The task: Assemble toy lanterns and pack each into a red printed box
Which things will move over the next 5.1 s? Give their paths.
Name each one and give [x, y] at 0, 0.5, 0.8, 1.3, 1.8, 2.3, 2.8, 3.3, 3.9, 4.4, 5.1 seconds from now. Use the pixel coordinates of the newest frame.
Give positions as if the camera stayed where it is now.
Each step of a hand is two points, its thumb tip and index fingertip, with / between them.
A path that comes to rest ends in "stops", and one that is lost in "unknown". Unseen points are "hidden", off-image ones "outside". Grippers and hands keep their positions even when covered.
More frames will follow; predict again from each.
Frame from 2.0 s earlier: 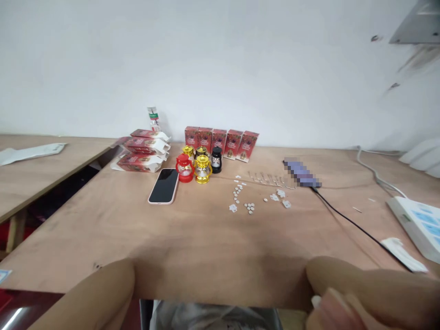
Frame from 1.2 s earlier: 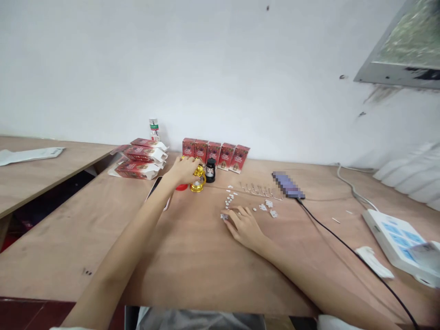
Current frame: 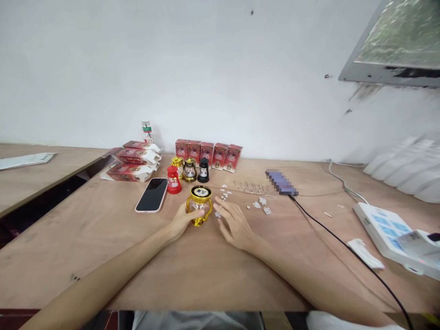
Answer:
gold toy lantern: [199, 205] [193, 199] [197, 204] [199, 206] [202, 209] [209, 215] [210, 215] [208, 211] [210, 214] [210, 215] [212, 217]
small white battery cover: [217, 214] [215, 218] [212, 224] [220, 216] [227, 208] [234, 201] stops
left hand: [206, 212]/[206, 201] [205, 208]/[196, 192] [206, 213]/[200, 195] [207, 214]/[202, 196] [206, 217]/[204, 200] [205, 220]/[208, 205] [207, 222]/[209, 205] [204, 219]/[206, 202] [207, 221]/[208, 204] [207, 221]/[209, 205] [210, 223]/[211, 206]
right hand: [222, 219]/[212, 204] [217, 220]/[216, 222] [214, 227]/[214, 229] [231, 203]/[230, 204] [224, 210]/[223, 212] [225, 216]/[222, 216] [227, 211]/[226, 211] [222, 210]/[222, 211] [222, 217]/[222, 219] [219, 220]/[223, 222] [223, 214]/[220, 216]

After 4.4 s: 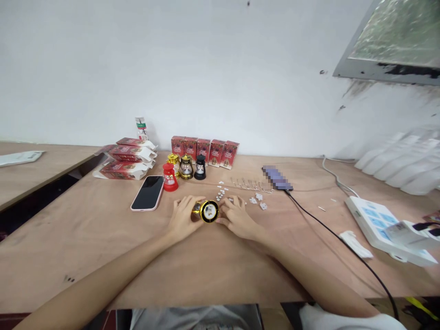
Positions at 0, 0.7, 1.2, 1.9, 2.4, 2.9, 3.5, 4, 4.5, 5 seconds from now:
small white battery cover: [230, 198] [230, 198] [230, 198] [230, 198] [230, 198] [230, 198] [230, 198] [230, 199] [223, 199] [213, 212]
right hand: [216, 217]/[220, 219] [219, 210]/[216, 213] [222, 203]/[219, 201] [223, 203]/[222, 204] [220, 211]/[217, 212] [220, 215]/[215, 213] [249, 202]/[243, 200] [234, 199]/[232, 200] [227, 208]/[222, 207] [217, 217]/[212, 218]

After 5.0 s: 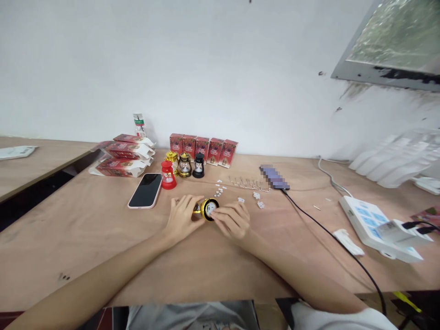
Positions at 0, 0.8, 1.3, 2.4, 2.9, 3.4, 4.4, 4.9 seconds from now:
right hand: [215, 215]/[211, 216] [218, 213]/[214, 215] [222, 211]/[215, 213] [210, 218]/[216, 209] [211, 217]/[218, 210] [215, 216]/[216, 208] [230, 179]/[242, 169] [229, 178]/[236, 166]

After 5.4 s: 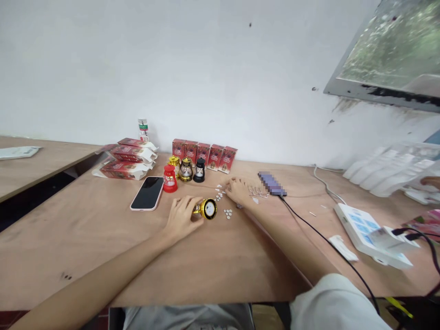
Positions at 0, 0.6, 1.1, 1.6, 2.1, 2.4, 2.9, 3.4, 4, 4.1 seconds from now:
small white battery cover: [210, 209] [210, 209] [210, 208] [205, 204] stops
right hand: [227, 189]/[227, 185] [225, 192]/[222, 195] [224, 192]/[220, 190] [212, 196]/[209, 198] [211, 196]/[207, 199] [210, 199]/[207, 202] [212, 203]/[207, 204] [211, 211]/[205, 202] stops

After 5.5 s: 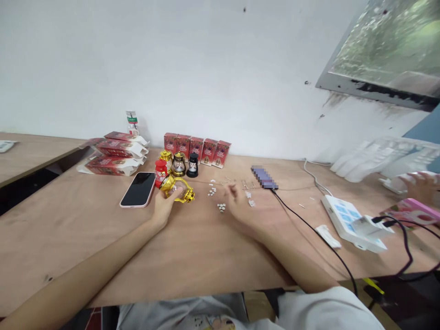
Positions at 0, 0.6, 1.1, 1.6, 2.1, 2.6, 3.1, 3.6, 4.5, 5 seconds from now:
gold toy lantern: [177, 190] [179, 192] [187, 199] [188, 200] [188, 199] [190, 204] [191, 204] [194, 201] [186, 202] [187, 203]
left hand: [183, 187]/[177, 183] [184, 190]/[173, 184] [189, 193]/[182, 191] [191, 195]/[185, 192] [189, 192]/[187, 191] unknown
right hand: [230, 186]/[228, 190] [190, 238]/[188, 213] [200, 214]/[203, 197] [200, 214]/[202, 196] [201, 214]/[203, 197] [207, 212]/[201, 206] [208, 211]/[201, 208] [213, 211]/[200, 208] [197, 227]/[185, 219] [198, 230]/[189, 228]

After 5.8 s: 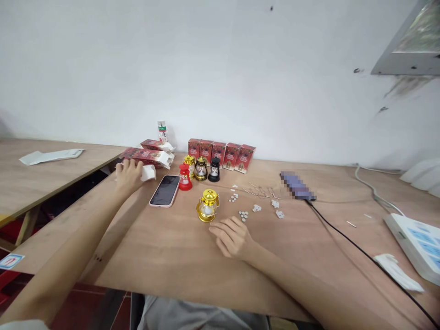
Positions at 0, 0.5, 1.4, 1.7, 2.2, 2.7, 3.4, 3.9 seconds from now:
red printed box: [140, 172] [178, 150] [207, 143] [207, 146] [207, 148] [208, 146] [209, 142] [205, 162]
left hand: [149, 175]/[142, 167] [191, 164]/[176, 132] [211, 154]/[214, 127] [208, 159]/[210, 134] [211, 167]/[212, 128] [213, 163]/[204, 139] [204, 135]/[213, 126] [196, 134]/[198, 125]
right hand: [219, 234]/[209, 232] [224, 184]/[216, 172] [233, 141]/[221, 136] [221, 146]/[213, 144] [213, 157]/[207, 131] [230, 141]/[217, 143] [222, 135]/[220, 125] [217, 137]/[213, 135]

